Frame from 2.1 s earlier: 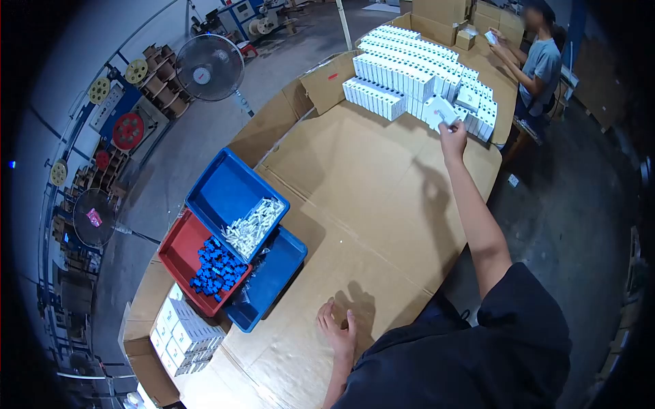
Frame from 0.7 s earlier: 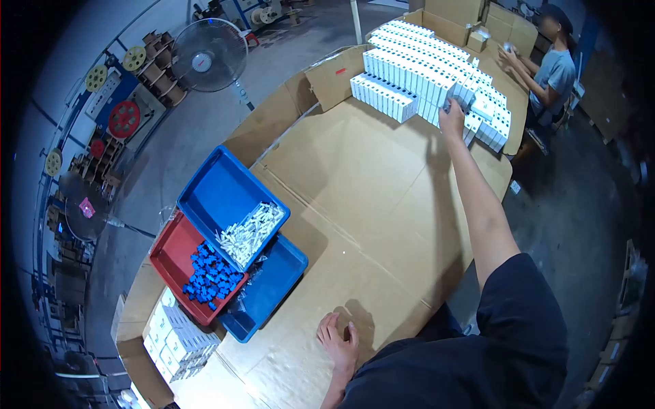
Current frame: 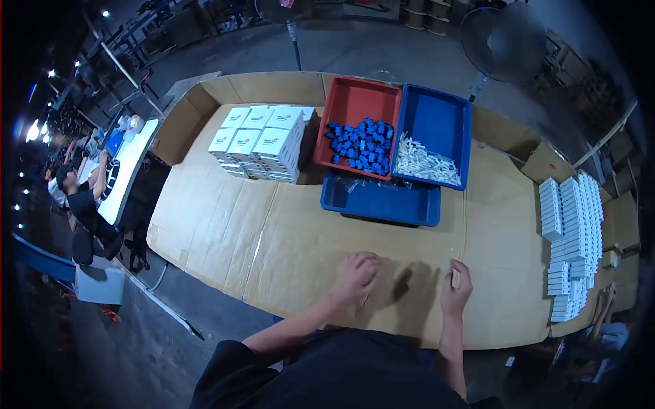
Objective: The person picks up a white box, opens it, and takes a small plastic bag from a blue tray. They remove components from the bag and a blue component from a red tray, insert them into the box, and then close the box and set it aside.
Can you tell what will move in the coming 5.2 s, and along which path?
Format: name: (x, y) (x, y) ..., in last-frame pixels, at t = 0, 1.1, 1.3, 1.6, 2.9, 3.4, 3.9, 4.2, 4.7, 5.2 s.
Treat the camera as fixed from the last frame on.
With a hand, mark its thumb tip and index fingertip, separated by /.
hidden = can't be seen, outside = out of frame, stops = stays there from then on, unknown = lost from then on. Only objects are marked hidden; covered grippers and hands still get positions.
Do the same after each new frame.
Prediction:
white plastic box base: hidden (276, 108) (276, 108) (281, 110) (260, 63) (352, 146) (398, 255) (369, 255) (367, 251) (373, 260)
white square box lid: hidden (276, 106) (276, 106) (280, 109) (260, 68) (356, 153) (409, 261) (380, 260) (378, 253) (381, 264)
left hand: (378, 275)/(381, 263) (314, 246)/(314, 231) (314, 245)/(314, 230) (315, 248)/(314, 235) (312, 245)/(311, 234) (296, 226)/(292, 221) (381, 257)/(400, 232) (364, 246)/(391, 237) (358, 234)/(383, 232) (367, 247)/(389, 249)
right hand: (451, 271)/(454, 262) (274, 95)/(278, 94) (266, 103)/(275, 101) (265, 112)/(277, 109) (279, 64)/(277, 54) (377, 142)/(375, 118) (416, 239)/(410, 224) (384, 259)/(380, 235) (380, 254)/(377, 216) (371, 281)/(382, 242)

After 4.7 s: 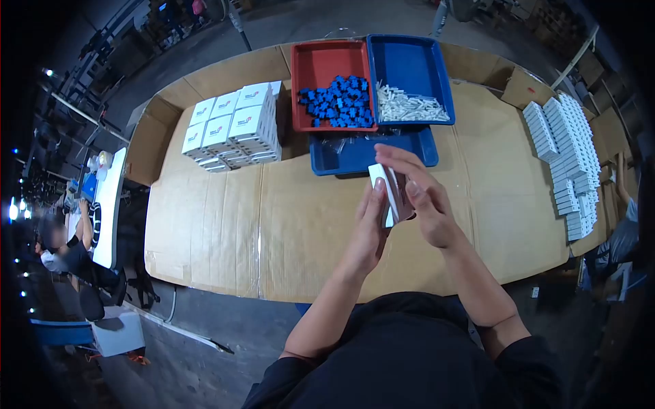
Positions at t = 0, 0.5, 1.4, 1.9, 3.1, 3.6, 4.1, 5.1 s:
white plastic box base: (384, 195) (391, 207) (398, 258) (406, 260) (398, 275) (395, 287) (394, 295) (417, 297)
white square box lid: (397, 193) (401, 207) (406, 260) (412, 261) (406, 274) (403, 285) (402, 291) (428, 296)
left hand: (369, 180)/(392, 175) (381, 193)/(403, 192) (394, 250)/(396, 236) (412, 267)/(395, 235) (408, 301)/(384, 243) (402, 319)/(388, 256) (387, 321)/(389, 262) (395, 279)/(418, 263)
right hand: (403, 189)/(386, 152) (396, 229)/(395, 184) (423, 278)/(405, 244) (414, 284)/(414, 260) (404, 285)/(401, 253) (399, 292)/(395, 259) (403, 297)/(400, 266) (420, 323)/(430, 286)

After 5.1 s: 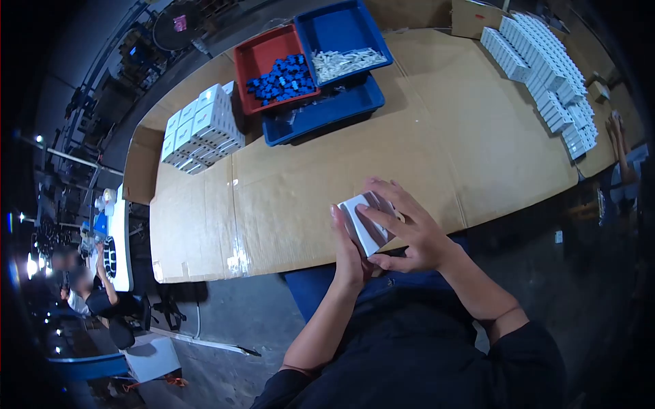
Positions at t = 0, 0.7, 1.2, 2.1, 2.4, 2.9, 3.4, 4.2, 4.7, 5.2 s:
white plastic box base: (361, 226) (374, 197) (345, 206) (337, 209) (354, 216) (356, 199) (378, 199) (325, 211) (331, 215) (339, 220)
white square box lid: (372, 221) (387, 196) (355, 202) (345, 206) (362, 214) (364, 197) (383, 197) (335, 210) (336, 212) (344, 215)
left hand: (326, 207)/(365, 193) (362, 216)/(374, 190) (340, 200)/(341, 184) (336, 203)/(338, 195) (352, 213)/(365, 214) (371, 204)/(332, 176) (364, 195)/(354, 169) (311, 225)/(316, 179) (337, 226)/(311, 189) (330, 238)/(331, 197)
right hand: (375, 258)/(364, 205) (400, 218)/(379, 175) (367, 231)/(359, 197) (359, 224)/(349, 204) (375, 231)/(368, 213) (388, 201)/(369, 195) (388, 212)/(382, 184) (351, 232)/(342, 200) (339, 211)/(338, 196) (347, 218)/(340, 204)

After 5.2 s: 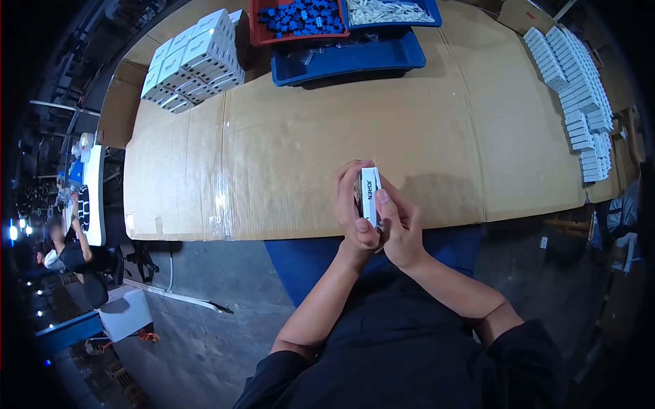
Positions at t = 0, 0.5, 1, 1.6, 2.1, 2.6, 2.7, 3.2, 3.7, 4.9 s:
white plastic box base: (369, 195) (366, 187) (375, 197) (380, 193) (350, 178) (358, 177) (356, 178) (348, 179) (372, 181) (358, 202)
white square box lid: (378, 190) (378, 186) (387, 193) (395, 192) (363, 175) (369, 175) (368, 177) (358, 176) (383, 179) (371, 200)
left hand: (364, 223)/(361, 162) (385, 211)/(351, 150) (350, 174)/(390, 167) (359, 179)/(396, 172) (343, 173)/(361, 163) (356, 172)/(376, 175) (355, 173)/(377, 178) (344, 177)/(363, 172) (397, 207)/(362, 151) (334, 199)/(350, 162)
right hand: (381, 194)/(369, 173) (387, 178)/(365, 167) (378, 233)/(378, 170) (399, 227)/(388, 160) (382, 206)/(382, 155) (384, 197)/(377, 169) (384, 197)/(376, 173) (374, 198)/(367, 170) (388, 176)/(376, 168) (377, 215)/(374, 182)

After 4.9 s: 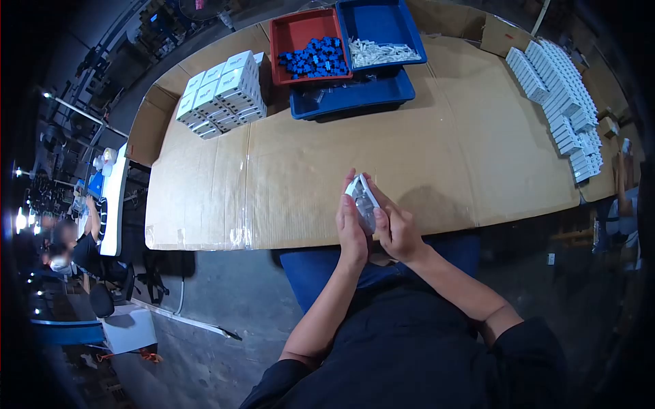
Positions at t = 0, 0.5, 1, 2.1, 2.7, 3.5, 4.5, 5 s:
white plastic box base: (360, 203) (371, 205) (379, 193) (342, 167) stops
white square box lid: (369, 198) (381, 207) (389, 192) (396, 164) stops
small clear plastic bag: hidden hidden hidden hidden (312, 91) (339, 94) (378, 159) (365, 151)
left hand: (341, 196)/(354, 173) (379, 224)/(359, 180) (371, 193)/(367, 170) (368, 197)/(360, 179) (372, 205)/(357, 184) (345, 192)/(335, 179) (336, 159)/(343, 157) (375, 166)/(370, 163)
right hand: (375, 211)/(372, 185) (386, 208)/(375, 192) (386, 193)/(378, 190) (403, 184)/(402, 173) (322, 109)/(330, 100) (351, 95)/(346, 85) (381, 167)/(379, 168) (382, 167)/(381, 164)

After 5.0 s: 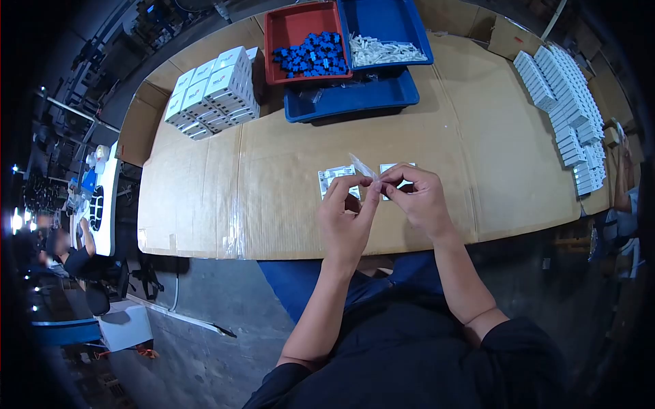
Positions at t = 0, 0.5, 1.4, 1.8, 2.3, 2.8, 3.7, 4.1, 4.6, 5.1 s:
small clear plastic bag: (365, 172) (364, 179) (369, 192) (367, 193) (362, 204) (379, 219) (362, 227) (366, 224) (365, 220) (372, 211)
small white plastic component: hidden hidden hidden hidden hidden hidden hidden (398, 54) (408, 35) (388, 188)
left hand: (375, 186)/(370, 182) (366, 188)/(362, 185) (349, 184)/(357, 180) (367, 205)/(347, 175) (364, 217)/(359, 189) (384, 230)/(378, 207) (346, 208)/(374, 214) (352, 208)/(380, 216) (352, 201)/(382, 214) (356, 194)/(384, 194)
right hand: (383, 186)/(381, 183) (380, 185)/(380, 183) (376, 192)/(370, 188) (373, 196)/(370, 193) (370, 201)/(366, 192) (376, 211)/(364, 200) (412, 62)/(411, 61) (402, 51)/(404, 49) (409, 31)/(407, 32) (391, 186)/(388, 182)

